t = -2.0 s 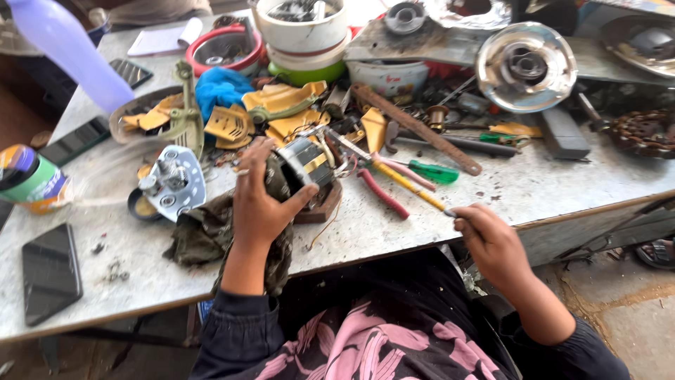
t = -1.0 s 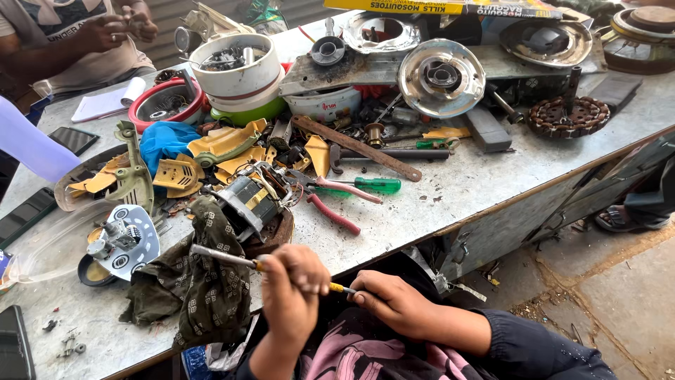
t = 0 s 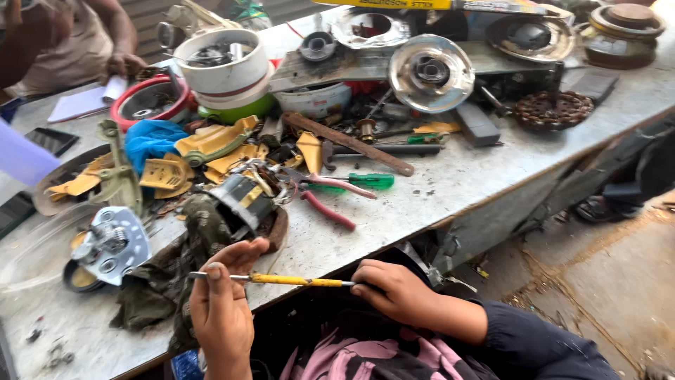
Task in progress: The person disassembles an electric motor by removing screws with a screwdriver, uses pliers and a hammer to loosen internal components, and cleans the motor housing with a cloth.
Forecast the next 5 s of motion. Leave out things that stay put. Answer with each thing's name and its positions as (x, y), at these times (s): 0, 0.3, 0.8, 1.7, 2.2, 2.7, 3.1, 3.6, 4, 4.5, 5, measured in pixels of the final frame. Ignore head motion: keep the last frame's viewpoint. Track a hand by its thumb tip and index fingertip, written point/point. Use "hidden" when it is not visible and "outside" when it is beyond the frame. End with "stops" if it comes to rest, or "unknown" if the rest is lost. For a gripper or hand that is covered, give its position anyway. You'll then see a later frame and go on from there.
long screwdriver with green handle and yellow-sleeved shaft: (306, 281) (299, 279) (333, 252) (382, 207) (348, 242) (338, 250) (328, 249) (320, 255) (333, 249) (332, 246) (332, 243)
dark olive patterned cloth: (169, 283) (169, 283) (169, 283) (169, 283) (130, 216) (258, 202) (275, 210) (281, 200) (116, 245) (97, 283) (113, 261)
left hand: (212, 261)/(240, 240) (196, 265)/(238, 245) (154, 258)/(193, 228) (235, 233)/(171, 198) (242, 213)/(187, 189) (243, 222)/(208, 206) (261, 217)/(215, 205) (237, 225)/(217, 211) (76, 251)/(70, 239) (163, 244)/(137, 212) (151, 209)/(146, 206)
right hand: (356, 294)/(358, 284) (358, 295)/(359, 284) (394, 283)/(383, 262) (422, 260)/(414, 239) (398, 289)/(393, 273) (389, 292)/(383, 277) (376, 301)/(371, 284) (368, 307)/(364, 292) (374, 301)/(369, 285) (373, 299)/(366, 282) (376, 296)/(368, 281)

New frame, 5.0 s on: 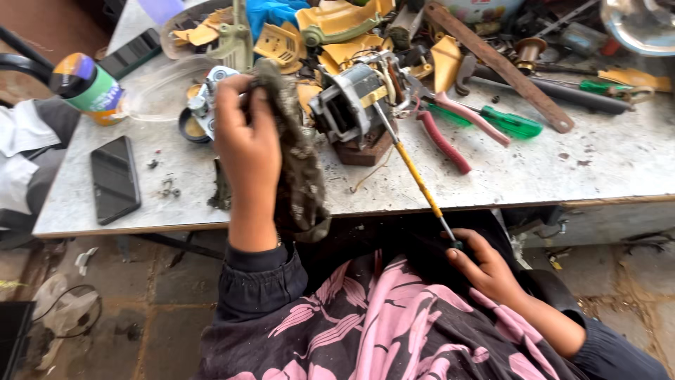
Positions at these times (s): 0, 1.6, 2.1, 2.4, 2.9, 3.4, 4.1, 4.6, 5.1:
long screwdriver with green handle and yellow-sleeved shaft: (421, 185) (406, 200) (408, 195) (405, 197) (405, 197) (404, 192) (414, 186) (408, 172) (404, 168)
dark olive patterned cloth: (293, 164) (278, 185) (303, 176) (339, 183) (347, 179) (327, 174) (279, 168) (288, 166) (305, 167)
electric motor: (356, 100) (356, 100) (356, 100) (356, 100) (356, 100) (368, 98) (375, 100) (379, 90) (385, 81)
left hand: (263, 93)/(258, 88) (313, 114)/(310, 113) (317, 110)/(316, 113) (343, 116)/(330, 113) (350, 112)/(333, 86) (356, 87)/(323, 70) (359, 89)/(341, 73) (365, 89)/(338, 76) (391, 104)/(327, 59)
right hand: (451, 254)/(446, 237) (442, 271)/(437, 251) (442, 269)/(438, 250) (441, 269)/(437, 251) (442, 269)/(437, 252) (440, 264)/(439, 245) (435, 256)/(436, 236) (423, 252)/(416, 235) (413, 258)/(409, 218)

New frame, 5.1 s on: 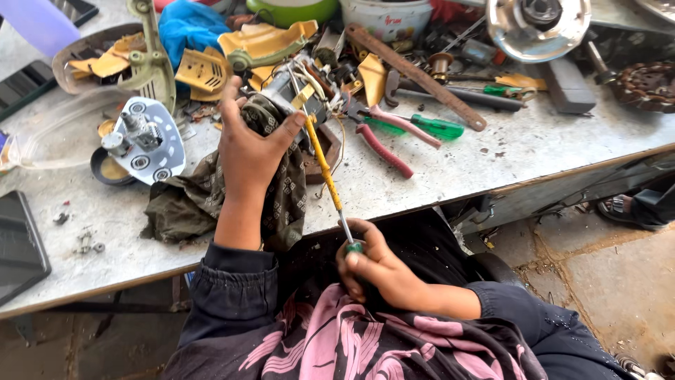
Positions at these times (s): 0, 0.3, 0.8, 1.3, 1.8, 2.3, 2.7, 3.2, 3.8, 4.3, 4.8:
long screwdriver with green handle and yellow-sleeved shaft: (328, 176) (328, 186) (323, 187) (309, 191) (312, 185) (329, 183) (336, 174) (351, 172) (348, 173) (342, 164) (353, 166)
dark olive patterned cloth: (227, 190) (233, 189) (233, 188) (226, 188) (218, 186) (209, 187) (212, 191) (221, 188) (225, 193) (229, 199) (227, 201)
electric motor: (295, 97) (304, 101) (306, 103) (307, 110) (305, 106) (301, 103) (305, 99) (310, 100) (303, 104) (293, 100) (300, 109)
left hand: (304, 118)/(234, 81) (317, 127)/(251, 81) (320, 133)/(252, 81) (320, 138)/(251, 87) (321, 139)/(251, 86) (317, 135)/(248, 76) (326, 123)/(257, 70) (312, 118)/(269, 75) (304, 117)/(268, 84) (284, 114)/(253, 90) (291, 120)/(265, 90)
right hand: (350, 261)/(341, 223) (359, 307)/(320, 269) (344, 285)/(309, 270) (302, 295)/(277, 284) (305, 297)/(281, 282) (351, 270)/(325, 262) (350, 287)/(340, 255) (375, 267)/(373, 225) (375, 264)/(366, 228) (392, 252)/(383, 216) (405, 253)/(402, 221)

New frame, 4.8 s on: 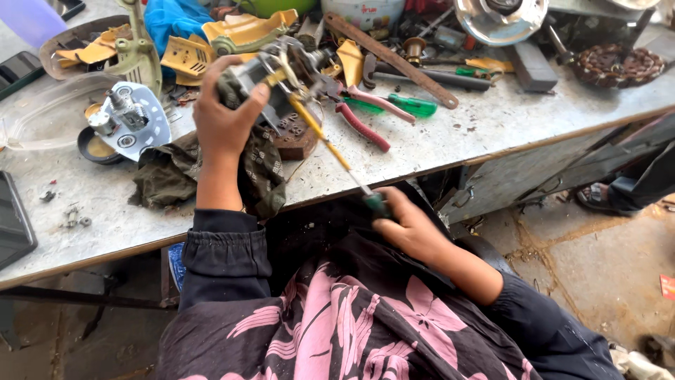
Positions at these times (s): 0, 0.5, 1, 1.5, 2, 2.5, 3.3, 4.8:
long screwdriver with green handle and yellow-sleeved shaft: (325, 139) (370, 122) (383, 110) (367, 154) (360, 171) (441, 164) (400, 68) (401, 99)
dark olive patterned cloth: (200, 167) (206, 156) (192, 153) (195, 156) (195, 143) (192, 147) (193, 147) (204, 143)
electric motor: (272, 79) (285, 87) (290, 83) (290, 90) (288, 91) (280, 90) (282, 86) (286, 100)
left hand: (263, 89)/(238, 60) (273, 101)/(249, 45) (277, 103)/(256, 62) (280, 105)/(251, 61) (277, 106)/(255, 69) (271, 107)/(243, 74) (274, 105)/(246, 72) (281, 120)/(255, 76)
right hand: (373, 222)/(371, 193) (418, 165)/(435, 145) (434, 143)/(445, 122) (406, 212)/(405, 206) (397, 225)/(394, 230) (465, 221)/(473, 211) (436, 99)/(435, 93) (393, 81)/(397, 72)

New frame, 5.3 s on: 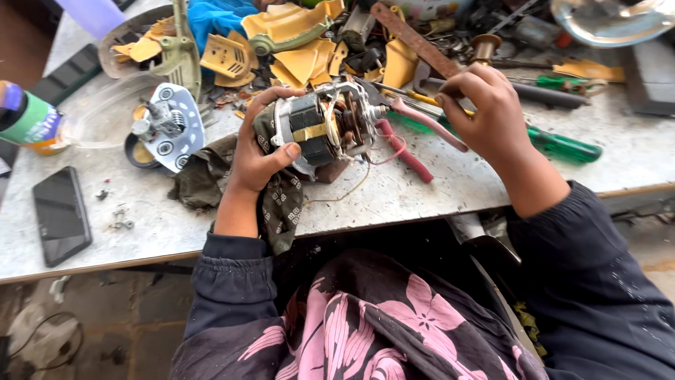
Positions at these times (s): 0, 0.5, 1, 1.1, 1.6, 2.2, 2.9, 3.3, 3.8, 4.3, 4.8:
long screwdriver with green handle and yellow-sleeved shaft: (464, 111) (464, 111) (464, 111) (464, 111) (465, 106) (502, 93) (469, 273) (455, 251) (456, 250) (461, 248) (461, 237)
dark olive patterned cloth: (237, 185) (259, 174) (267, 177) (265, 179) (260, 171) (216, 153) (220, 159) stops
electric motor: (322, 127) (327, 122) (315, 130) (314, 129) (319, 133) (324, 141) (316, 131) (318, 125) (316, 125) (319, 124) (319, 120)
left hand: (297, 150)/(288, 94) (299, 142)/(293, 83) (282, 124)/(282, 72) (278, 118)/(281, 73) (282, 121)/(311, 86) (337, 93)/(322, 68) (303, 112)/(288, 74) (280, 98)/(287, 84) (284, 97)/(288, 81) (283, 88)/(285, 79) (281, 96)/(276, 67)
right hand: (440, 100)/(447, 95) (423, 124)/(418, 104) (375, 196)/(375, 149) (371, 200)/(364, 160) (536, 137)/(536, 126) (569, 161)/(578, 147) (556, 331)/(521, 313) (536, 306)/(496, 295) (534, 304)/(496, 295) (540, 318)/(507, 299) (544, 307)/(508, 287)

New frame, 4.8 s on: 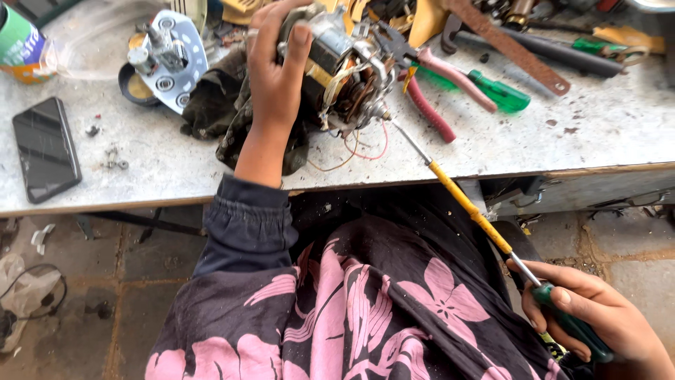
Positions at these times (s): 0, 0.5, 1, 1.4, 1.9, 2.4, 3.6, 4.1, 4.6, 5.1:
long screwdriver with green handle and yellow-sleeved shaft: (475, 214) (475, 215) (478, 214) (479, 215) (488, 223) (484, 221) (504, 190) (488, 198) (502, 183) (560, 128)
dark olive patterned cloth: (232, 106) (249, 89) (285, 88) (269, 84) (260, 90) (256, 82) (245, 86) (246, 95) (237, 99) (250, 96)
electric motor: (343, 72) (333, 78) (349, 75) (349, 73) (351, 77) (350, 75) (349, 65) (350, 70) (355, 71) (357, 75)
left hand: (305, 36)/(299, 1) (275, 101)/(261, 106) (335, 38)/(310, 14) (336, 12)/(331, 9) (328, 14)/(334, 8) (325, 11)/(332, 4) outside/(321, 3) outside/(310, 9) outside (330, 5)/(323, 7)
right hand: (556, 291)/(519, 269) (559, 284)/(517, 269) (563, 280)/(517, 267) (569, 288)/(528, 272) (583, 309)/(561, 285) (571, 315)/(551, 278) (585, 286)/(572, 220) (551, 307)/(547, 251) (590, 276)/(569, 218) (598, 222)/(626, 180)

